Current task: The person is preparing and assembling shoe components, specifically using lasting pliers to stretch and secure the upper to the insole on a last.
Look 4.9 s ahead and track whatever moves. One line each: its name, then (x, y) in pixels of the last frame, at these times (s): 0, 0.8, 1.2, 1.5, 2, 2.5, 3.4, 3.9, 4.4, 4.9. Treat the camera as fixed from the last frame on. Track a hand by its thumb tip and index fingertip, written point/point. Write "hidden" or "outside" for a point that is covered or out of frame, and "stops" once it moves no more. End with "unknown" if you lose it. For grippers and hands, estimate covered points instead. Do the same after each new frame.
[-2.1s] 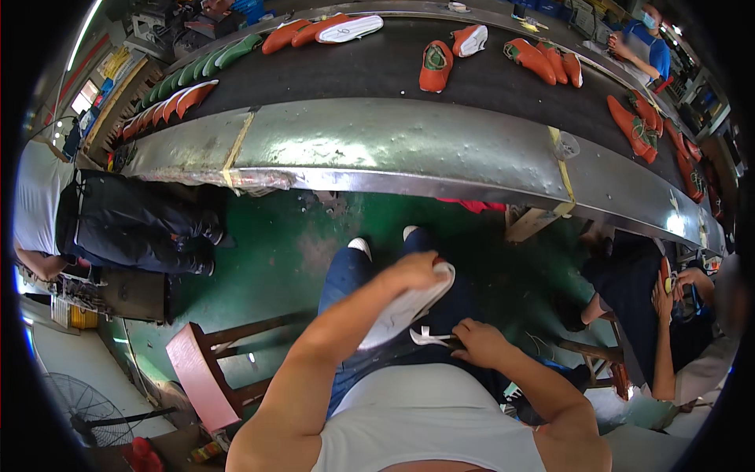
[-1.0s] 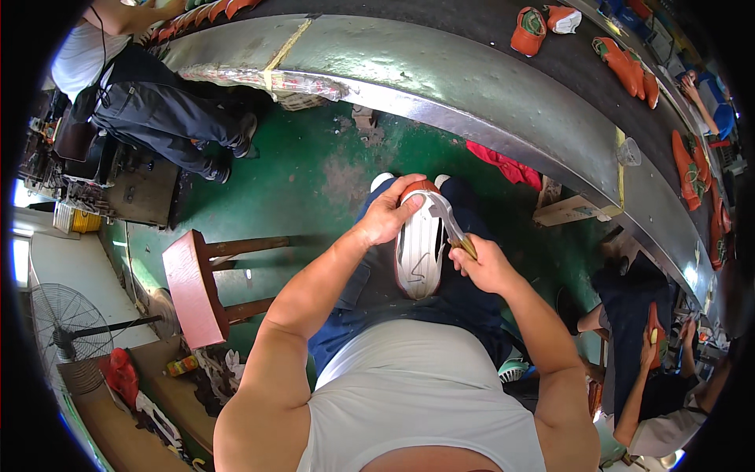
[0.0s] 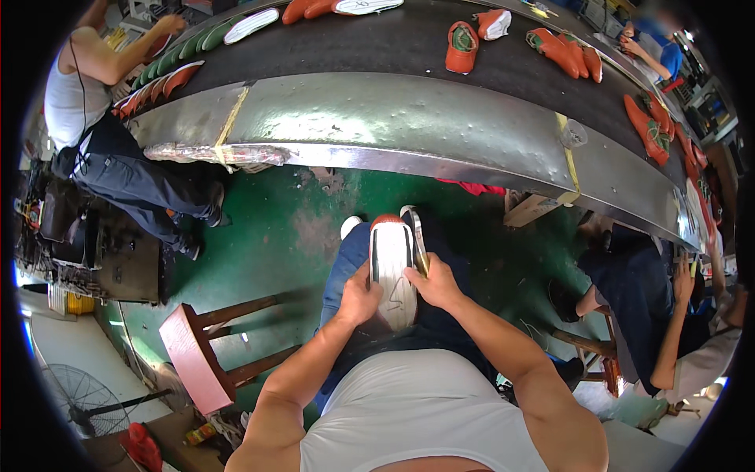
orange shoe on green last: (392, 274) (412, 270) (406, 271) (412, 266) (406, 267) (404, 276) (407, 277) stops
lasting pliers with yellow handles: (418, 240) (432, 286) (420, 291) (435, 280) (432, 234) (419, 271) (458, 276) (424, 282) (417, 279) (434, 282)
left hand: (375, 286)/(376, 259) (408, 300)/(384, 264) (377, 263)/(401, 256) (385, 257)/(390, 257) (403, 268)/(399, 240) (395, 293)/(377, 266) (392, 228)/(405, 240) (383, 260)/(399, 259) (382, 263)/(393, 259) (412, 269)/(394, 254)
right hand: (404, 271)/(421, 261) (451, 298)/(444, 272) (430, 308)/(433, 300) (444, 295)/(442, 269) (435, 259)/(442, 259) (433, 277)/(439, 277) (464, 293)/(461, 284) (443, 300)/(441, 287) (430, 297)/(439, 293) (436, 297)/(434, 301)

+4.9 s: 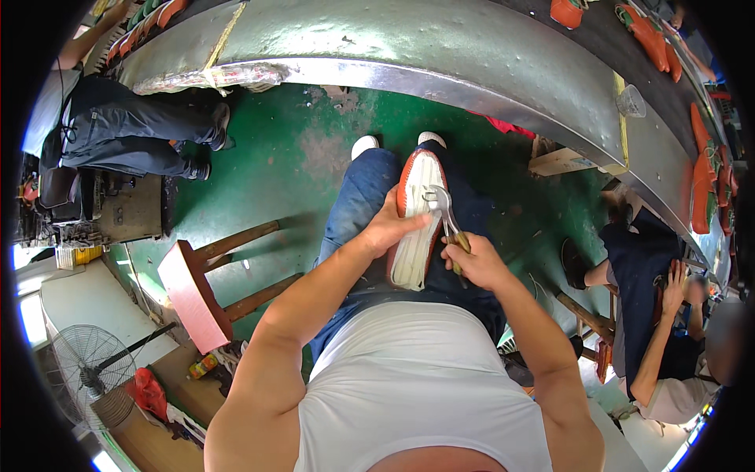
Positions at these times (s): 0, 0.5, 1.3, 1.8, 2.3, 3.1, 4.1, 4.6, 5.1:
orange shoe on green last: (416, 221) (412, 224) (419, 224) (417, 220) (423, 225) (419, 225) (429, 225) (430, 225) (413, 201)
lasting pliers with yellow handles: (449, 227) (452, 225) (453, 207) (436, 228) (463, 185) (467, 240) (442, 278) (473, 255) (487, 245)
left hand: (427, 208)/(408, 186) (399, 233)/(392, 211) (409, 194)/(412, 197) (420, 194)/(421, 184) (439, 198)/(430, 187) (438, 201)/(429, 192) (434, 233)/(411, 190) (424, 256)/(399, 209) (383, 227)/(407, 187)
right hand: (450, 244)/(447, 247) (458, 256)/(465, 255) (465, 236)/(475, 239) (428, 250)/(428, 257) (460, 208)/(465, 220) (473, 270)/(477, 267) (459, 295)/(468, 288) (474, 286)/(474, 286) (481, 264)/(477, 271)

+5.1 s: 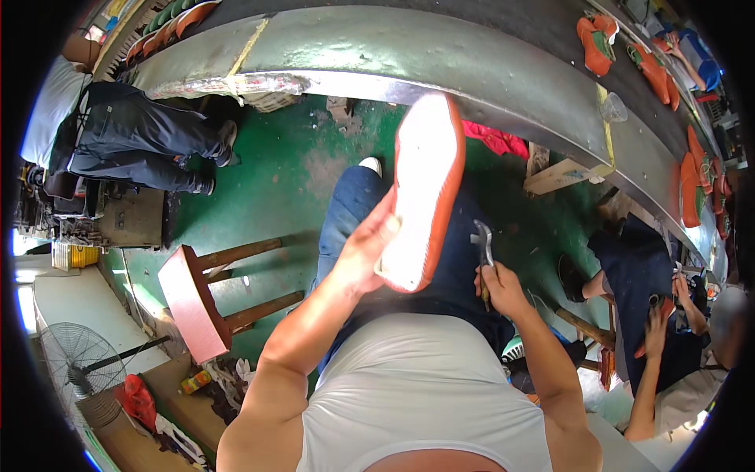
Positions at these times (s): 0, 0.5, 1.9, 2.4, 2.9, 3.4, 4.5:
orange shoe on green last: (422, 192) (415, 108) (418, 111) (443, 116) (600, 48) stops
lasting pliers with yellow handles: (486, 258) (462, 280) stops
left hand: (395, 217)/(415, 186) (376, 101)/(432, 101) (379, 110)/(387, 95) (409, 101)/(410, 89) (388, 175)/(390, 172) (347, 30)/(353, 32) outside
right hand: (482, 266)/(479, 275) (471, 253)/(477, 234) (463, 108)/(439, 87) (477, 110)/(457, 90) (574, 47)/(570, 49) (532, 73)/(537, 62) (526, 80)/(530, 64)

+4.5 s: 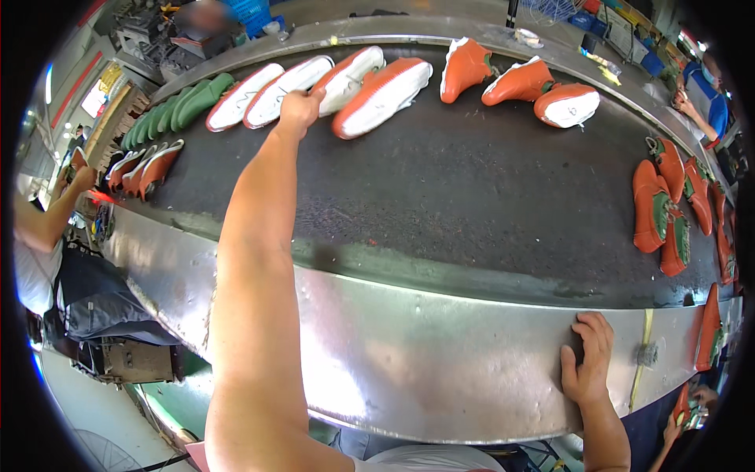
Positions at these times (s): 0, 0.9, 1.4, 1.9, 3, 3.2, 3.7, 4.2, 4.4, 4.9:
orange shoe on green last: (348, 79) (263, 428) outside outside outside outside outside outside outside outside
lasting pliers with yellow handles: (537, 451) (537, 451) outside outside outside outside outside (478, 458) (493, 467) outside
left hand: (321, 90)/(308, 99) (271, 390)/(249, 352) outside/(426, 461) outside/(439, 449) outside/(439, 456) outside/(447, 451) (450, 469)/(440, 437) (425, 471)/(431, 441) outside/(431, 449) (429, 461)/(429, 440)
right hand: (569, 351)/(579, 330) (499, 440)/(511, 431) outside outside outside outside outside/(486, 460) (466, 466)/(478, 449) outside/(494, 459) outside

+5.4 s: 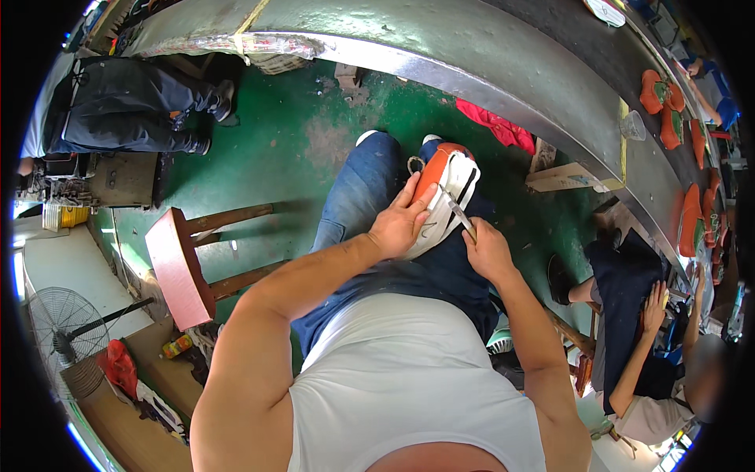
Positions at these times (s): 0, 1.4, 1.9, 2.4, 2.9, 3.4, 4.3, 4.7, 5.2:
orange shoe on green last: (440, 201) (439, 178) (430, 217) (419, 217) stops
lasting pliers with yellow handles: (461, 216) (494, 234) (463, 228) (439, 217) (450, 216) (461, 212) (470, 181) (469, 232) (439, 243)
left hand: (424, 212)/(431, 183) (436, 195)/(433, 119) (413, 178)/(434, 193) (405, 182)/(423, 187) (428, 184)/(430, 176) (433, 183)/(432, 181) (445, 189)/(437, 186) (445, 192)/(441, 187) (427, 201)/(430, 190)
right hand: (465, 233)/(471, 224) (480, 251)/(478, 241) (473, 252)/(474, 223) (444, 238)/(449, 233) (444, 228)/(439, 238) (467, 235)/(455, 235) (482, 189)/(476, 202) (477, 257)/(474, 248) (450, 261)/(452, 252)

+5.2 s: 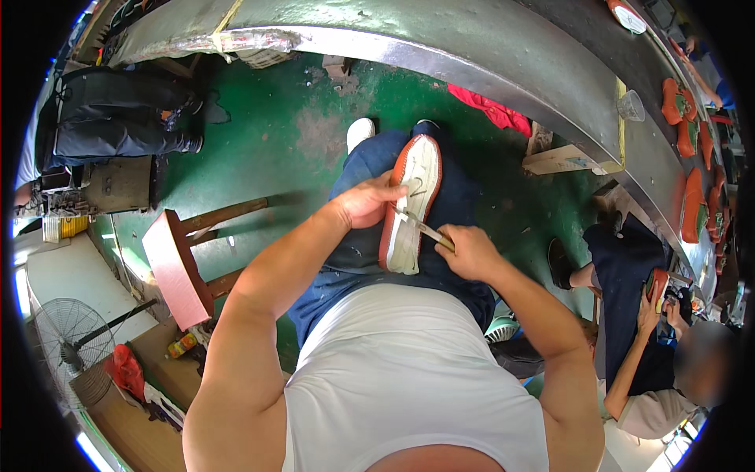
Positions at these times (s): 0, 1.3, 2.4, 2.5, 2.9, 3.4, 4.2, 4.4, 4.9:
orange shoe on green last: (410, 205) (415, 205) (437, 90) (447, 91) (457, 88) (435, 78) (435, 78) (463, 65) outside
lasting pliers with yellow handles: (428, 231) (463, 250) (569, 90) stops
left hand: (414, 189)/(418, 176) (407, 228)/(390, 194) (399, 71)/(452, 73) (410, 69)/(459, 71) (484, 34)/(501, 65) (405, 49)/(442, 48) (397, 58)/(438, 53) (432, 45)/(440, 34) outside
right hand: (441, 249)/(444, 240) (462, 272)/(465, 272) (497, 160)/(537, 94) (453, 181)/(509, 92) (440, 155)/(500, 66) (443, 141)/(489, 77) (422, 170)/(481, 120) (483, 89)/(516, 51) outside

